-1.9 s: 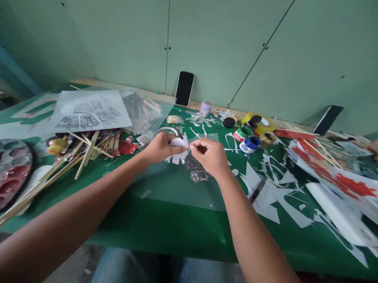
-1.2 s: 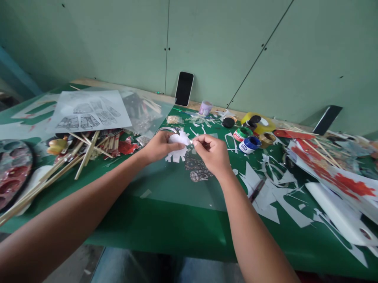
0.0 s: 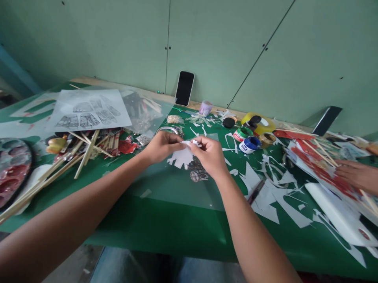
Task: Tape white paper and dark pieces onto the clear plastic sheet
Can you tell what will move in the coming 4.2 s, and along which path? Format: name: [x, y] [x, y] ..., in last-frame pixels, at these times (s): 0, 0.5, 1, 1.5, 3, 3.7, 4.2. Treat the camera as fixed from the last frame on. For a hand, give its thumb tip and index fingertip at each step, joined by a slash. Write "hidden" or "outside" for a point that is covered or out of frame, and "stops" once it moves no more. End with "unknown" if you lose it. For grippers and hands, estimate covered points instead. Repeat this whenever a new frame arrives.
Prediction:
white paper cutout: [182, 155] [184, 155] [185, 152] [184, 146] [183, 155] [189, 147] [190, 147]
left hand: [188, 146]/[183, 151] [182, 143]/[183, 148] [185, 144]/[182, 147] [187, 141]/[184, 140] [188, 147]/[186, 149] [188, 141]/[181, 145] [191, 147]/[183, 147]
right hand: [188, 144]/[189, 148] [191, 145]/[191, 148] [194, 142]/[190, 144] [191, 143]/[186, 140] [191, 144]/[187, 148] [213, 136]/[213, 130] [196, 139]/[194, 135]

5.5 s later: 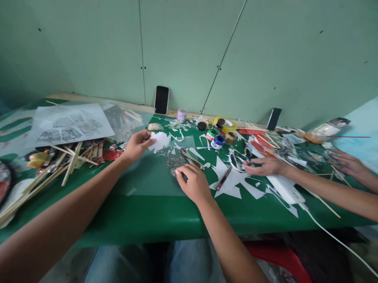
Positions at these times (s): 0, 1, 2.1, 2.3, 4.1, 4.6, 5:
white paper cutout: [159, 141] [148, 161] stops
small metal snips: [192, 159] [192, 159] [205, 150] [209, 150] [208, 153] [208, 162] [208, 162]
left hand: [158, 140]/[150, 140] [145, 157]/[138, 158] [140, 157]/[135, 158] [140, 158]/[136, 159] [138, 156]/[134, 158] [143, 156]/[136, 159] [142, 158]/[134, 159]

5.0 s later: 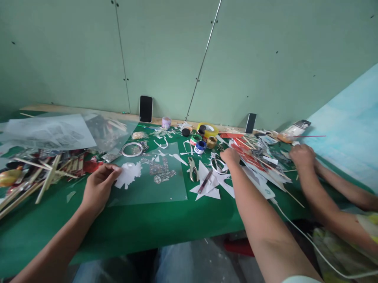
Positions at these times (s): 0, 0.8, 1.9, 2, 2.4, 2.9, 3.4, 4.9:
white paper cutout: [128, 174] [129, 175] [128, 177] [128, 175] [138, 147] [145, 149] [154, 157] [150, 161]
small metal snips: [193, 168] [193, 168] [212, 163] [201, 160] [185, 155] hidden hidden hidden
left hand: [123, 170]/[117, 172] [123, 170]/[119, 172] [123, 173]/[119, 174] [123, 171]/[118, 172] [132, 144]/[128, 146] [141, 144]/[137, 147] [153, 153]/[151, 153] [153, 158]/[151, 160]
right hand: [221, 154]/[224, 152] [240, 161]/[238, 161] [198, 162]/[205, 174] [189, 166]/[196, 175] [182, 159]/[182, 156] [175, 147]/[172, 148] [152, 151]/[156, 154] [155, 154]/[152, 157]

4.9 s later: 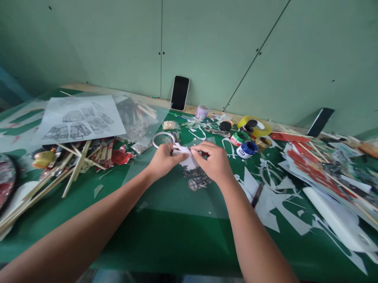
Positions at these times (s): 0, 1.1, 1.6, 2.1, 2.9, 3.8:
right hand: [194, 150]/[188, 152] [192, 152]/[190, 152] [192, 154]/[197, 160] [191, 156]/[195, 160] [191, 154]/[196, 161] [197, 148]/[191, 148]

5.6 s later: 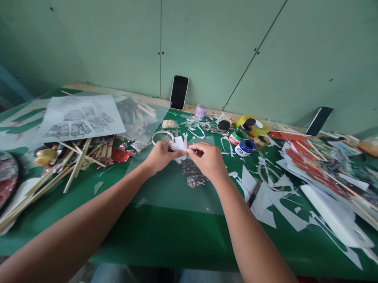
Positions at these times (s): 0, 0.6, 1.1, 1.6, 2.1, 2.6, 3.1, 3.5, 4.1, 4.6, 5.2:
right hand: [189, 150]/[185, 152] [188, 150]/[185, 153] [188, 150]/[186, 153] [189, 150]/[186, 153] [189, 150]/[187, 153] [189, 151]/[187, 153] [195, 151]/[195, 153] [207, 141]/[205, 139] [191, 144]/[191, 154] [188, 146]/[194, 157] [192, 147]/[188, 149]

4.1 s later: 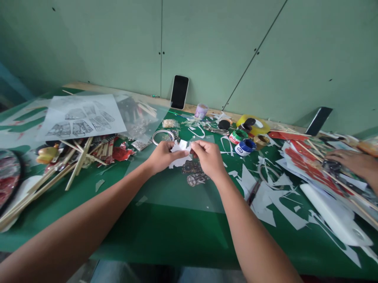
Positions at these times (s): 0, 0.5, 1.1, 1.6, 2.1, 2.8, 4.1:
right hand: [191, 142]/[191, 153] [189, 144]/[194, 156] [192, 145]/[188, 148] [189, 148]/[186, 153] [189, 150]/[186, 155] [209, 139]/[205, 136] [193, 143]/[188, 146]

